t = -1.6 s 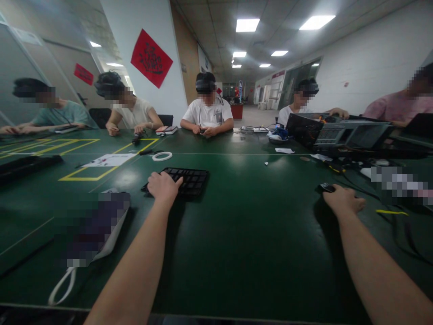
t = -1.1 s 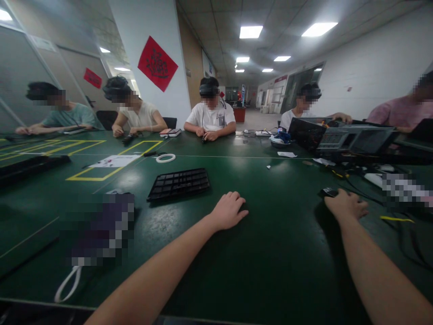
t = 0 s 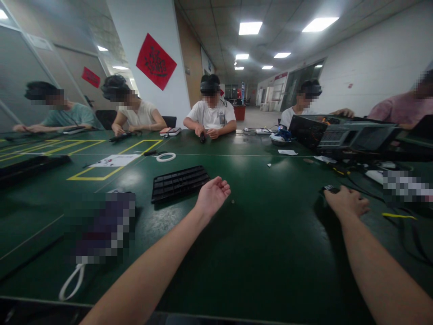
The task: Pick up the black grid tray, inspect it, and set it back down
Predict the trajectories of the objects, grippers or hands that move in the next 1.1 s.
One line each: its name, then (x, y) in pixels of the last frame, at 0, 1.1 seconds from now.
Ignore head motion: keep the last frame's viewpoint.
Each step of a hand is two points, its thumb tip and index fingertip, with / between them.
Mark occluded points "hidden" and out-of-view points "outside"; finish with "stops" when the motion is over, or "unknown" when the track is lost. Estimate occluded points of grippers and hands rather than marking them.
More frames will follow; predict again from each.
left hand: (223, 179)/(222, 180) (237, 204)/(236, 202)

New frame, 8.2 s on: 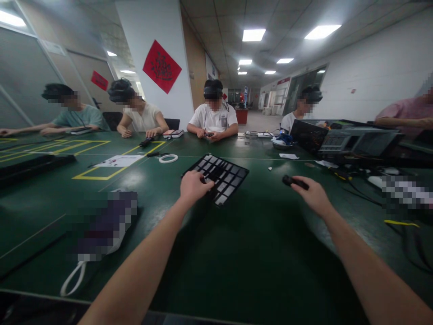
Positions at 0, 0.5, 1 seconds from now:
black grid tray: (216, 178) (179, 181) (182, 182)
small black device: (295, 182) (329, 194) (325, 194)
left hand: (212, 182)/(205, 184) (184, 180)/(169, 180) (187, 183)/(174, 186)
right hand: (293, 186)/(292, 180) (327, 190)/(341, 190) unknown

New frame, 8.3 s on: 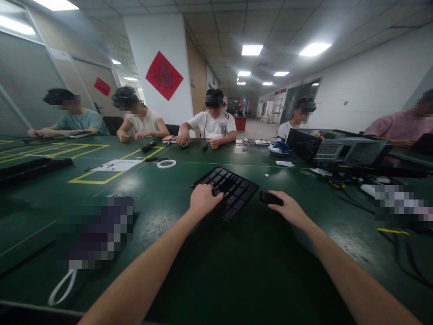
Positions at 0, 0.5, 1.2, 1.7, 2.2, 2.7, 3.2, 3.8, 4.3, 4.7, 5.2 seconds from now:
black grid tray: (226, 191) (176, 186) (175, 187) (175, 187) (175, 187) (175, 186) (219, 178) (260, 208) (262, 202) (262, 204) (262, 205)
small black device: (271, 199) (300, 194) (318, 200) (318, 200) (318, 200) (317, 200) (274, 191) hidden hidden hidden hidden
left hand: (221, 192)/(213, 195) (180, 188)/(170, 192) (238, 211)/(237, 205) (233, 207)/(225, 207) (187, 171)/(190, 176) (184, 187)/(171, 189) (211, 184)/(208, 189) (246, 209)/(242, 203) (211, 196)/(210, 189) (225, 193)/(225, 191) (240, 197)/(238, 197)
right hand: (271, 204)/(268, 192) (296, 197)/(301, 190) (316, 202)/(321, 200) (313, 199)/(325, 198) (313, 199)/(323, 198) (315, 201)/(323, 199) (272, 195)/(272, 187) (258, 216)/(252, 211) (257, 212)/(253, 207) (257, 207)/(250, 198) (256, 209)/(249, 201)

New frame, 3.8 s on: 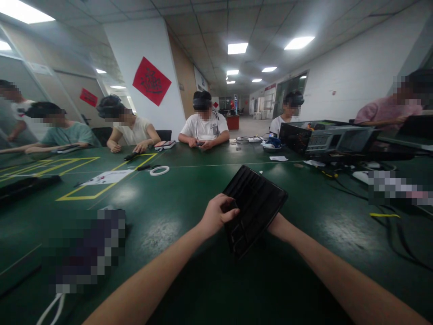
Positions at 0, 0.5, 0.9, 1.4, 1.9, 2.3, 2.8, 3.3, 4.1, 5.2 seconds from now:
left hand: (239, 211)/(236, 204) (205, 200)/(203, 193) (217, 196)/(217, 194) (232, 199)/(231, 198) (234, 201)/(234, 204) (234, 203)/(236, 207) (234, 207)/(232, 210) (234, 205)/(228, 212) (235, 204)/(230, 212) (234, 206)/(234, 208)
right hand: (250, 217)/(245, 212) (250, 212)/(247, 207) (249, 207)/(244, 198) (248, 210)/(243, 202) (248, 210)/(244, 204) (248, 213)/(244, 206) (249, 214)/(244, 208) (248, 213)/(244, 207) (248, 213)/(245, 209) (249, 210)/(244, 204)

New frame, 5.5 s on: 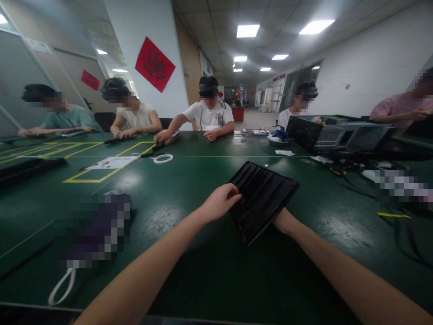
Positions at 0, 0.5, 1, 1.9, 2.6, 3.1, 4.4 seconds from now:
black grid tray: (260, 200) (260, 199) (258, 199) (242, 184) (160, 181) (153, 180) (153, 180)
small black device: hidden hidden hidden (263, 196) (321, 187) stops
left hand: (239, 196)/(238, 196) (235, 201)/(239, 199) (240, 192)/(238, 189) (238, 193)/(232, 177) (180, 182)/(161, 183) (208, 188)/(208, 191) (189, 184)/(180, 184)
right hand: (254, 202)/(250, 194) (253, 202)/(248, 194) (253, 200)/(247, 191) (255, 201)/(250, 191) (319, 189)/(327, 186) stops

